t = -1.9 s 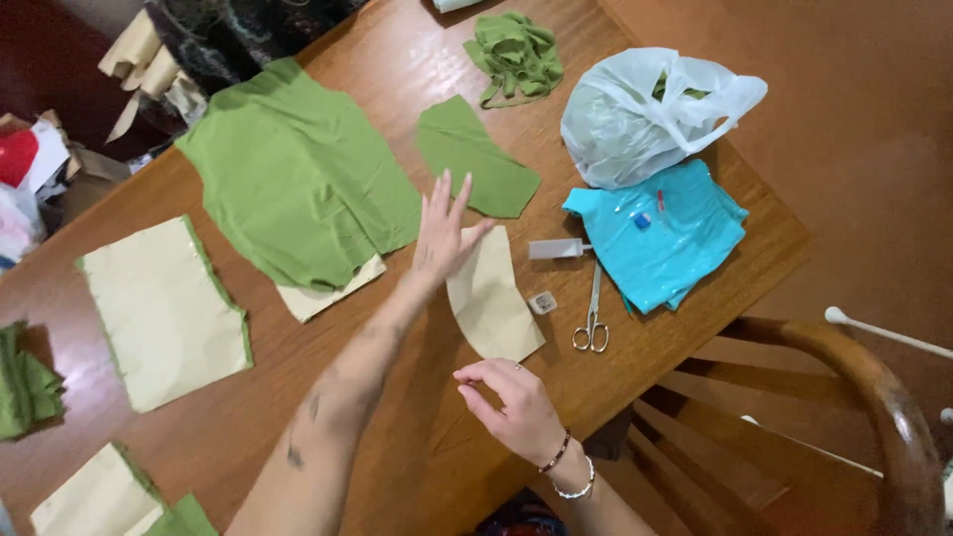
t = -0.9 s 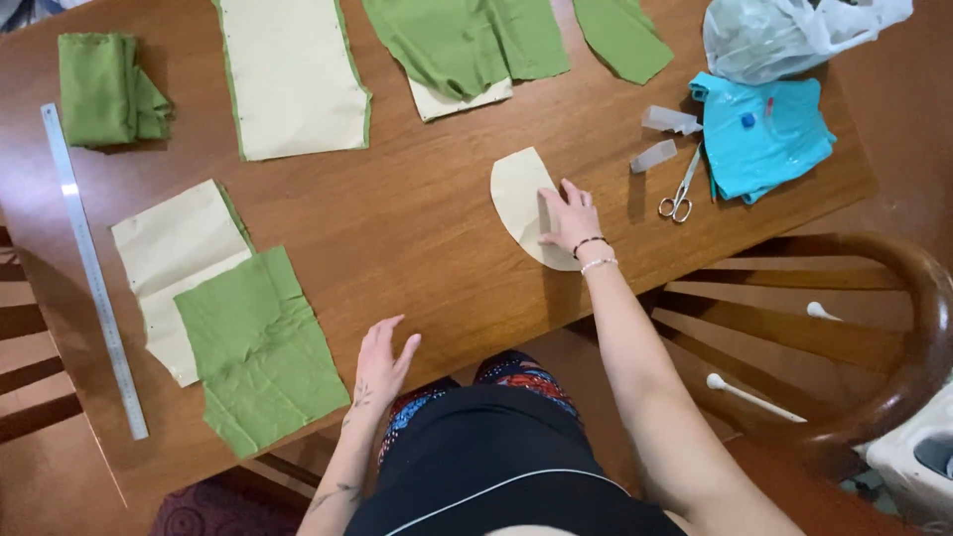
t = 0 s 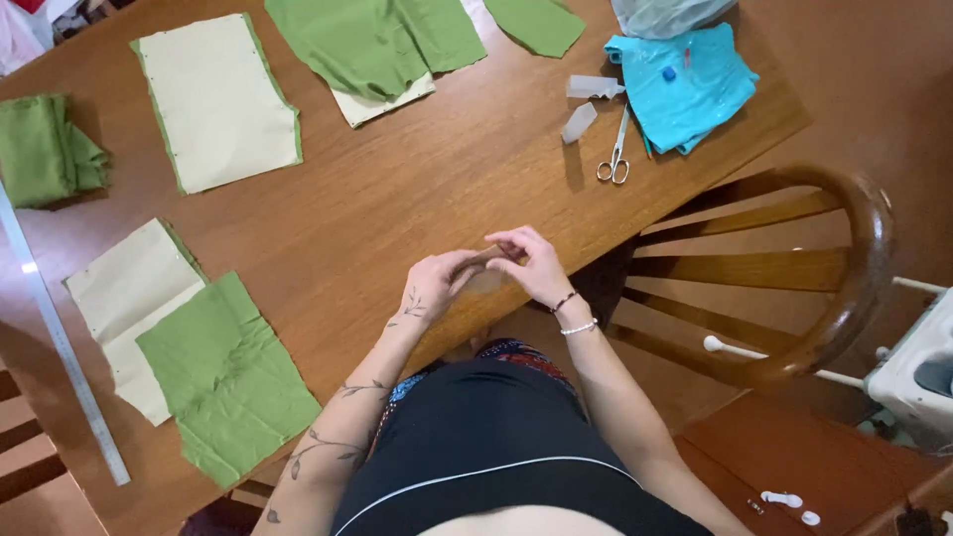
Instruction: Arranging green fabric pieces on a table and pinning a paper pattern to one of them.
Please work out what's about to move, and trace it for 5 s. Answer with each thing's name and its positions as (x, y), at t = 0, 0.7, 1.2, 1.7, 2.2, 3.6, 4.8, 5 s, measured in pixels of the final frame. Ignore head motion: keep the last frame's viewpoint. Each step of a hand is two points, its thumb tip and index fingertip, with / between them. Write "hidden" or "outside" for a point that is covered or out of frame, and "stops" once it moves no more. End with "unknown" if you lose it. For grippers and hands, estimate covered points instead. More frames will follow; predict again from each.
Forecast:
small curved paper pattern: (479, 261) (579, 223) (607, 180) stops
wrinkled green fabric piece: (226, 378) (226, 378) (226, 378) (226, 378) (239, 367) (277, 368) (427, 226) (414, 217)
left hand: (484, 270)/(486, 257) (468, 280)/(470, 296) (420, 315)/(421, 324) (346, 389)/(343, 388) (324, 426)/(304, 415) (203, 370)/(195, 366) (366, 189)/(355, 177) (350, 185)/(327, 168)
right hand: (489, 264)/(490, 243) (606, 212)/(609, 221) (634, 160)/(646, 158) (373, 320)/(364, 315) (281, 365)/(255, 355) (259, 318)/(252, 314) (425, 145)/(424, 135) (423, 138)/(414, 114)

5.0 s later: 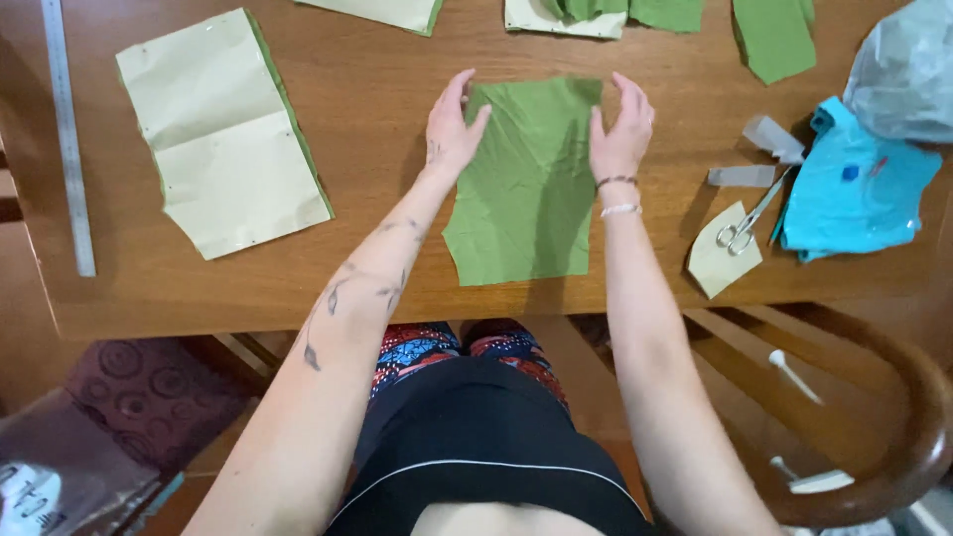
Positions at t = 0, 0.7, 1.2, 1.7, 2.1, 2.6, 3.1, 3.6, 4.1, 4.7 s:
large creased paper pattern: (223, 134) (223, 134) (229, 176) (213, 178) (201, 184) (217, 186) (233, 194) (237, 189) (259, 204) (252, 214)
creased green fabric piece: (225, 134) (225, 134) (240, 172) (220, 176) (208, 181) (223, 183) (238, 192) (241, 187) (260, 204) (252, 214)
left hand: (486, 113)/(474, 78) (301, 246)/(261, 227) (278, 301)/(256, 265) (283, 286)/(269, 258) (285, 295)/(260, 252) (278, 306)/(268, 266) (305, 278)/(312, 257) (314, 278)/(317, 247) (318, 253)/(314, 207) (266, 181)/(284, 181)
right hand: (595, 112)/(608, 81) (447, 209)/(468, 164) (310, 243)/(304, 235) (371, 289)/(364, 286) (390, 287)/(421, 258) (371, 271)/(387, 247) (333, 267)/(341, 264) (333, 270)/(343, 269) (320, 193)/(320, 184) (274, 188)/(277, 172)

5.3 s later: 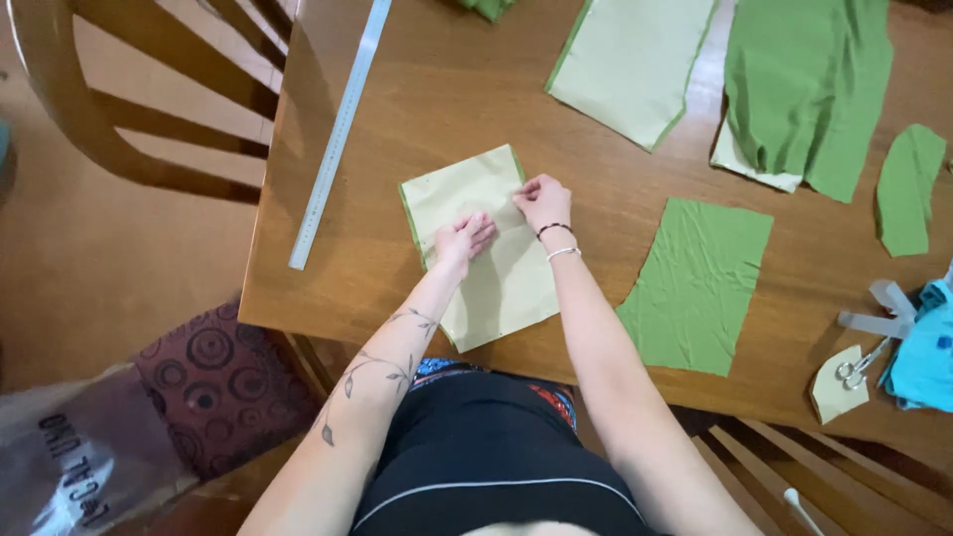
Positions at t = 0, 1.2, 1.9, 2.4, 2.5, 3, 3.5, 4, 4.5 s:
large creased paper pattern: (481, 246) (465, 256) (464, 257) (464, 259) (463, 260) (463, 258) (463, 258) (472, 243) (468, 227)
creased green fabric piece: (481, 246) (465, 256) (464, 257) (464, 259) (463, 260) (463, 258) (463, 258) (472, 243) (468, 227)
left hand: (483, 210)/(485, 210) (420, 202)/(424, 202) (496, 265)/(493, 266) (496, 262)/(495, 261) (497, 257)/(497, 258) (490, 242)/(494, 236) (460, 248)/(465, 247) (463, 285)/(462, 287) (469, 264)/(469, 269)
right hand: (517, 197)/(522, 190) (434, 176)/(433, 167) (507, 185)/(505, 177) (521, 190)/(516, 181) (534, 197)/(528, 183) (488, 253)/(497, 240) (472, 261)/(466, 235) (458, 310)/(458, 295) (440, 321)/(449, 316)

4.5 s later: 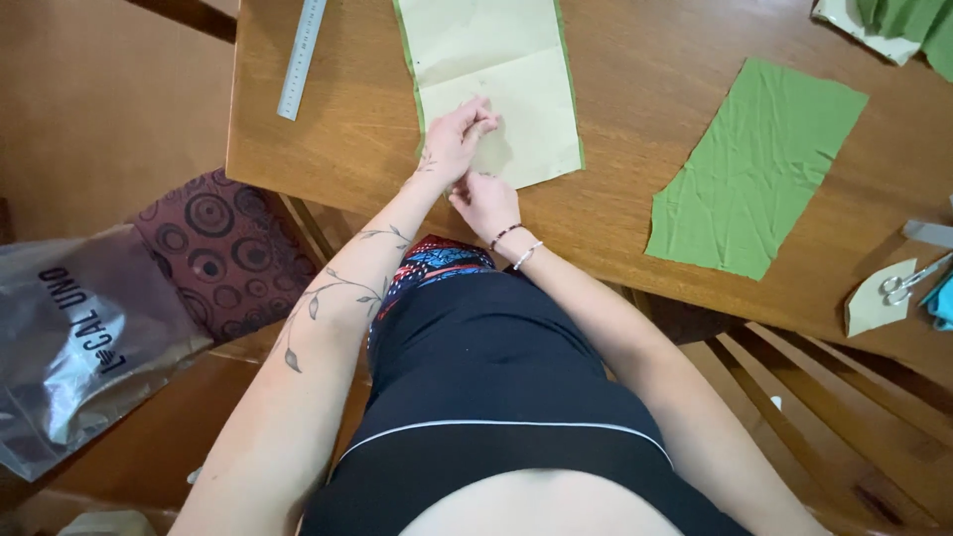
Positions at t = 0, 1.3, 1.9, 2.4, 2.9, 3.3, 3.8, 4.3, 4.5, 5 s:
large creased paper pattern: (491, 77) (492, 82) (489, 79) (484, 70) (484, 70) (484, 70) (484, 70) (484, 70) (485, 64) (492, 55)
creased green fabric piece: (491, 77) (492, 82) (489, 79) (484, 70) (484, 70) (484, 70) (484, 70) (484, 70) (485, 64) (492, 55)
left hand: (490, 123)/(490, 131) (493, 128)/(492, 135) (494, 129)/(494, 136) (529, 142)/(530, 143) (532, 141)/(539, 140) (553, 149)/(560, 150) (722, 183)/(713, 187) (702, 143)/(699, 137) (622, 88)/(587, 58) (582, 126)/(571, 84)
right hand: (452, 196)/(462, 191) (513, 184)/(507, 176) (563, 172)/(557, 162) (593, 160)/(605, 141) (539, 152)/(566, 135) (567, 166)/(590, 140) (747, 204)/(751, 193) outside outside outside

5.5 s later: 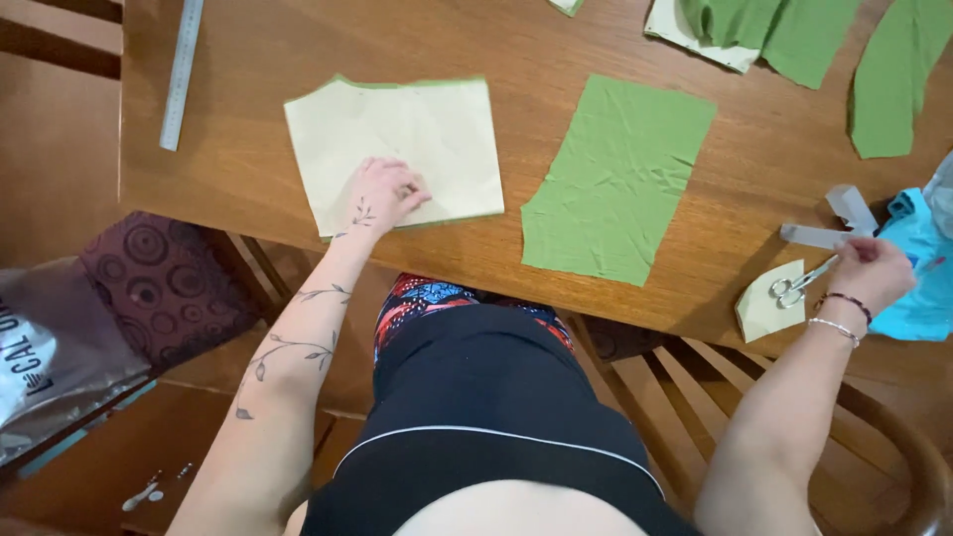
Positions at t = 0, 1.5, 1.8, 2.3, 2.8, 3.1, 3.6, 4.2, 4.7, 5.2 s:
large creased paper pattern: (399, 155) (393, 173) (403, 171) stops
creased green fabric piece: (399, 153) (400, 173) (408, 172) (409, 170) (406, 171) (404, 173) (407, 158) stops
left hand: (432, 197)/(422, 199) (418, 188)/(406, 132) (434, 195)/(433, 152) (455, 191)/(452, 159) (478, 198)/(482, 165) (478, 196)/(484, 165) (541, 161)/(538, 163) (610, 211)/(606, 216) (557, 217)/(557, 220) (540, 214)/(537, 217)
right hand: (844, 243)/(850, 240) (443, 135)/(443, 116) (442, 128)/(443, 114) (513, 122)/(506, 119) (496, 142)/(505, 137) (494, 141)/(504, 141) (540, 175)/(546, 170) (851, 248)/(851, 247) (856, 243)/(856, 243) (778, 214)/(782, 210)

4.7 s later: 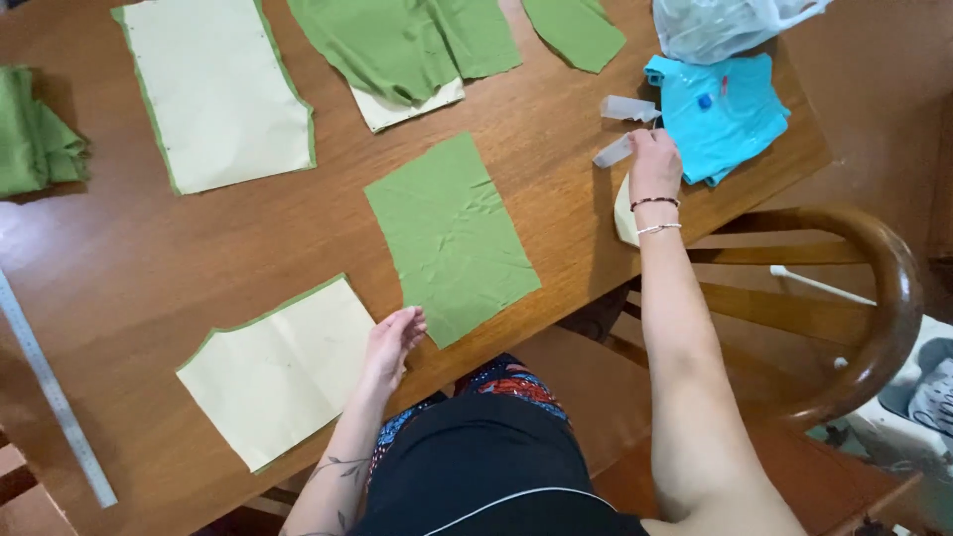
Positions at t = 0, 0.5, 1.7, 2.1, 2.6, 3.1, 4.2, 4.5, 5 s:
large creased paper pattern: (283, 371) (283, 371) (250, 370) (197, 361) (275, 317) (494, 334) (663, 220) (653, 222) (646, 215)
left hand: (412, 310)/(419, 309) (400, 318)/(405, 318) (332, 416)/(277, 376) (243, 396)/(216, 366) (255, 364)/(195, 331) (457, 316)/(462, 305) (616, 222)/(621, 181) (636, 263)/(664, 234) (595, 279)/(624, 248)
right hand: (633, 139)/(633, 139) (551, 177)/(549, 174) (342, 317)/(346, 308) (302, 344)/(284, 328) (321, 374)/(303, 334) (519, 293)/(521, 282) (624, 261)/(638, 251) (618, 282)/(631, 275) (611, 287)/(628, 272)

